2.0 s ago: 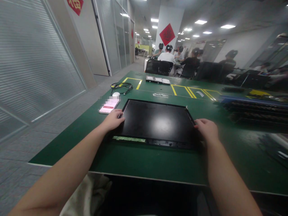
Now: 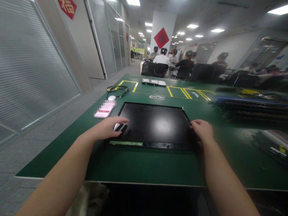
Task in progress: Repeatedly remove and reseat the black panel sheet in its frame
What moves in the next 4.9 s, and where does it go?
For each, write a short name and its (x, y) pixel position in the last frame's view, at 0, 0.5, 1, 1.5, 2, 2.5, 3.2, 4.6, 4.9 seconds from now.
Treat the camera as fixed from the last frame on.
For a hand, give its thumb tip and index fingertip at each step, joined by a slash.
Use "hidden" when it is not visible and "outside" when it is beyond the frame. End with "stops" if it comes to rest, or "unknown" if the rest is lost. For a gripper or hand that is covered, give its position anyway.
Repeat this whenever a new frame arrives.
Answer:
left hand: (122, 134)/(129, 122) (122, 138)/(129, 123) (122, 137)/(130, 125) (126, 131)/(128, 122) (119, 124)/(126, 119) (117, 125)/(125, 120) (121, 125)/(126, 119) (120, 123)/(121, 118) (117, 124)/(121, 119)

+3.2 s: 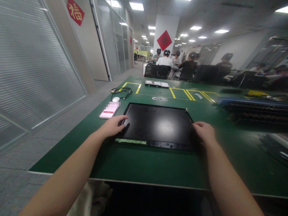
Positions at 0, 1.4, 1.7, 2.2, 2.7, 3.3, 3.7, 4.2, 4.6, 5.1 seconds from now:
left hand: (124, 126)/(129, 120) (123, 123)/(125, 119) (121, 124)/(125, 119) (121, 125)/(125, 119) (121, 124)/(127, 119) (120, 125)/(127, 119) (121, 122)/(126, 114) (123, 117)/(121, 112) (125, 117)/(123, 111) (125, 119)/(127, 115)

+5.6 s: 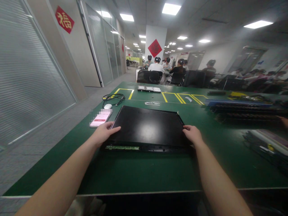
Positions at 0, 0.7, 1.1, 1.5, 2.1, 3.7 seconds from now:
black glossy panel sheet: (148, 125) (148, 124) (149, 121) (149, 117) (157, 116) (197, 117)
left hand: (124, 129)/(120, 126) (123, 127)/(121, 123) (122, 125)/(121, 119) (120, 123)/(118, 117) (116, 119)/(120, 120) (116, 134)/(122, 129)
right hand: (184, 130)/(182, 127) (184, 130)/(182, 127) (184, 128)/(184, 126) (187, 122)/(186, 119) (194, 121)/(192, 121) (203, 126)/(206, 125)

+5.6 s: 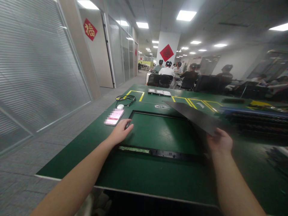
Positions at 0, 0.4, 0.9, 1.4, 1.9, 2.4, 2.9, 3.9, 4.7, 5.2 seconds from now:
black glossy panel sheet: (193, 116) (183, 116) (168, 120) (159, 121) (157, 118) (164, 111) (163, 123) stops
left hand: (133, 125)/(133, 121) (122, 114)/(128, 116) (119, 116)/(126, 114) (118, 115)/(122, 112) (121, 120)/(127, 110) (128, 120)/(125, 114) (134, 126)/(130, 121) (134, 129)/(131, 121) stops
right hand: (215, 129)/(219, 126) (216, 129)/(217, 123) (208, 128)/(205, 124) unknown

